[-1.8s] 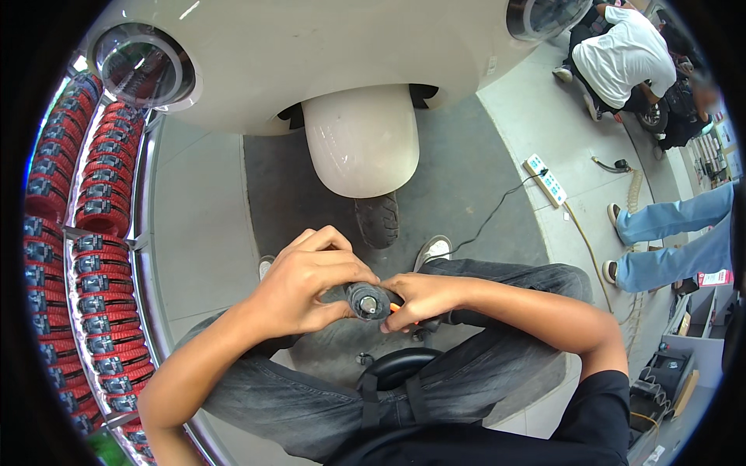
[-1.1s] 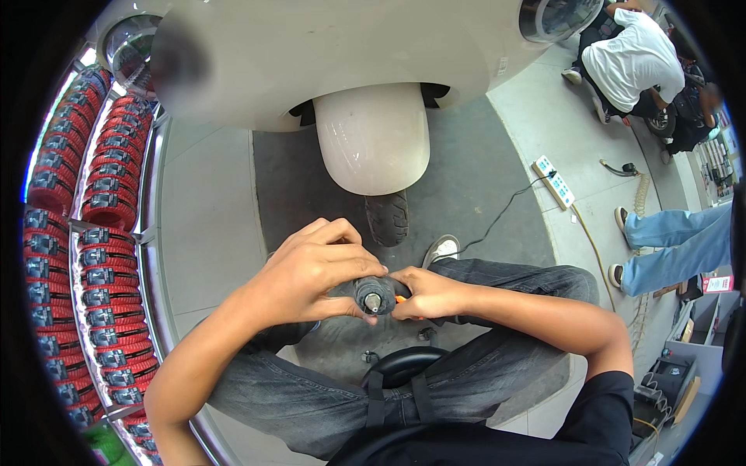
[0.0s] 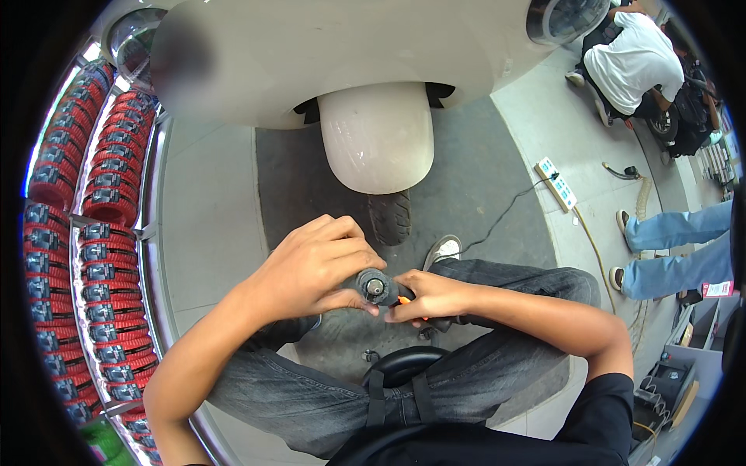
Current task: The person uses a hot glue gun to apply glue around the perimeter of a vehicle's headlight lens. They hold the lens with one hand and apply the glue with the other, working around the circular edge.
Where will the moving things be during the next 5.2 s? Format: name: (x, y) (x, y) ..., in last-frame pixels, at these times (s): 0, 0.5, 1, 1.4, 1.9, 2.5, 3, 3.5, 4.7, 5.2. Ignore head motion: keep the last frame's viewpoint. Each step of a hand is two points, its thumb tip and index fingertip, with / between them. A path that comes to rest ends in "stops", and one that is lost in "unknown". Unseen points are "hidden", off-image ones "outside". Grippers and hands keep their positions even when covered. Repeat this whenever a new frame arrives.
black hot glue gun: (378, 288) (383, 262) (322, 182) (93, 139) hidden outside (259, 37) (167, 102) (162, 67) (174, 59)
left hand: (366, 311)/(375, 266) (307, 260)/(330, 203) (282, 253)/(292, 221) (343, 258)/(371, 254) (332, 261)/(348, 245) (218, 88)/(166, 43) (215, 80)/(172, 20) (194, 53)/(162, 28) (183, 42)/(148, 34) (181, 41)/(147, 37)
right hand: (387, 318)/(395, 314) (402, 293)/(362, 282) (300, 255)/(290, 214) (73, 232)/(97, 184) unknown

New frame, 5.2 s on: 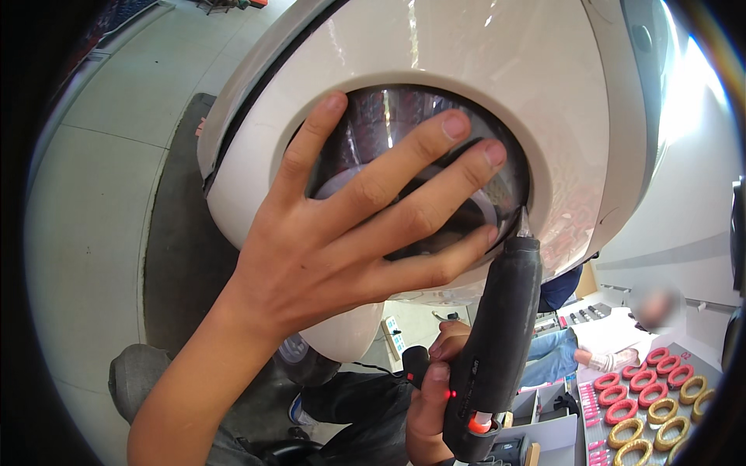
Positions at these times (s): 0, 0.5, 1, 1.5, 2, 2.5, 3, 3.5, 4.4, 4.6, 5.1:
left hand: (422, 231)/(468, 230) (418, 236)/(466, 238) (435, 236)/(482, 230) (435, 240)/(469, 235) (437, 239)/(467, 237) (434, 237)/(464, 237) (432, 237)/(463, 241) stops
right hand: (426, 364)/(439, 350) (429, 362)/(511, 321) (439, 368)/(515, 326) (443, 369)/(457, 360) (438, 371)/(485, 345) (426, 367)/(509, 328) (423, 372)/(494, 337) (413, 369)/(487, 332) (416, 367)/(428, 365) (421, 370)/(428, 367) (425, 373)/(434, 363)

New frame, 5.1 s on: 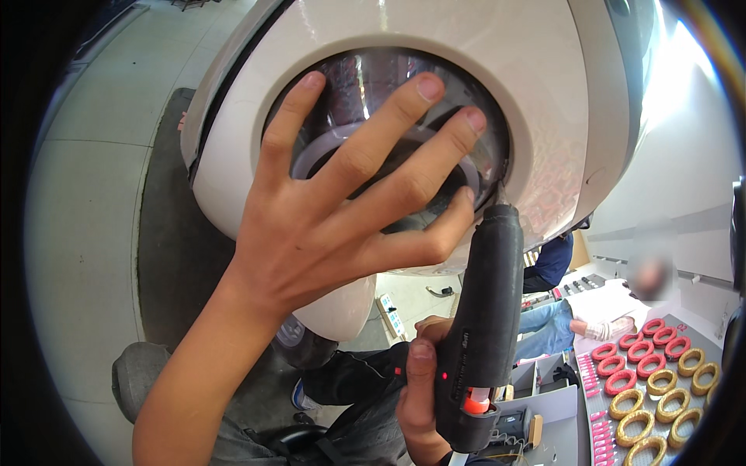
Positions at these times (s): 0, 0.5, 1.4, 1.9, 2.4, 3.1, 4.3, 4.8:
black hot glue gun: (484, 318) (472, 314) (449, 317) (447, 317) (442, 318) (444, 319) (440, 318) (435, 321)
left hand: (410, 198)/(445, 197) (418, 204)/(443, 196) (409, 236)/(441, 198) (411, 237)/(439, 196) (417, 233)/(441, 198) (416, 238)/(439, 194) (420, 238)/(440, 192) (411, 230)/(440, 192)
right hand: (418, 341)/(426, 331) (408, 333)/(451, 296) (399, 329)/(406, 327) (392, 331)/(392, 333) (386, 321)/(424, 300) (388, 326)/(391, 325) (376, 326)/(383, 329) (378, 325)/(384, 318)

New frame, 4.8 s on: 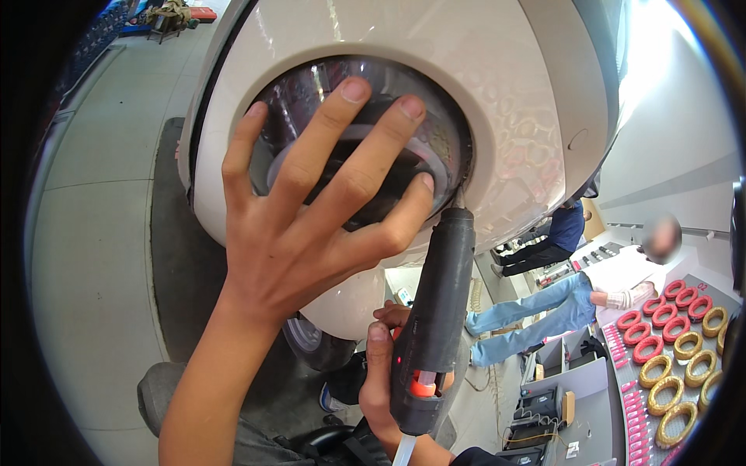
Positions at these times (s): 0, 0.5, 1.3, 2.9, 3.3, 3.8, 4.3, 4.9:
black hot glue gun: (437, 312) (438, 313) (412, 306) (415, 311) (411, 311) (406, 311) (403, 313) (386, 314)
left hand: (399, 224)/(414, 183) (392, 222)/(412, 184) (387, 229)/(410, 175) (367, 214)/(428, 166) (382, 221)/(429, 163) (385, 218)/(432, 160) (385, 218)/(429, 163) (379, 221)/(422, 164)
right hand: (380, 321)/(386, 314) (369, 327)/(445, 289) (362, 317)/(438, 280) (370, 317)/(445, 275) (367, 324)/(443, 279) (371, 321)/(446, 277) (372, 322)/(445, 277) (351, 327)/(428, 285)

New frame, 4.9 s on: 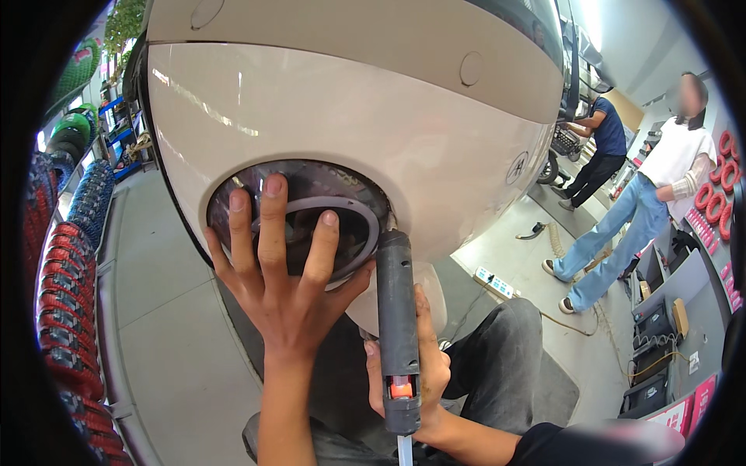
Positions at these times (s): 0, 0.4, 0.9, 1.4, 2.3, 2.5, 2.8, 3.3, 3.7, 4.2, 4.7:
right hand: (375, 345)/(426, 287) (377, 342)/(425, 286) (379, 337)/(428, 281) (379, 339)/(429, 281) (382, 345)/(425, 287) (378, 340)/(427, 287) (377, 341)/(427, 287) (375, 349)/(420, 291) (377, 348)/(421, 294) (378, 347)/(420, 294) (372, 350)/(415, 300)

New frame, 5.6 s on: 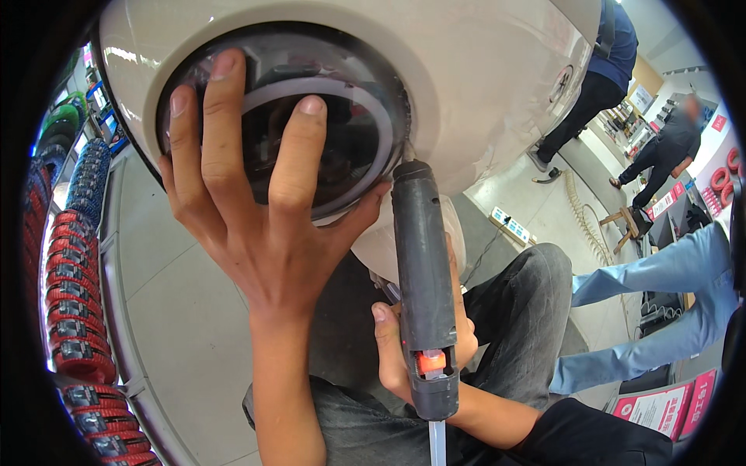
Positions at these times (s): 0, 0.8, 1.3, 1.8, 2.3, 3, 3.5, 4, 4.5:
black hot glue gun: (424, 283) (418, 285) (417, 287) (421, 287) (417, 291) (414, 288) (410, 291) stops
left hand: (375, 169)/(313, 93) (367, 171)/(325, 86) (365, 174)/(331, 86) unknown
right hand: (383, 308)/(436, 245) (379, 304)/(439, 238) (381, 306)/(437, 242) (382, 309)/(430, 247) (377, 308)/(431, 247) (374, 304)/(430, 246) (374, 309)/(429, 246) (370, 315)/(422, 255) (366, 314)/(417, 259)

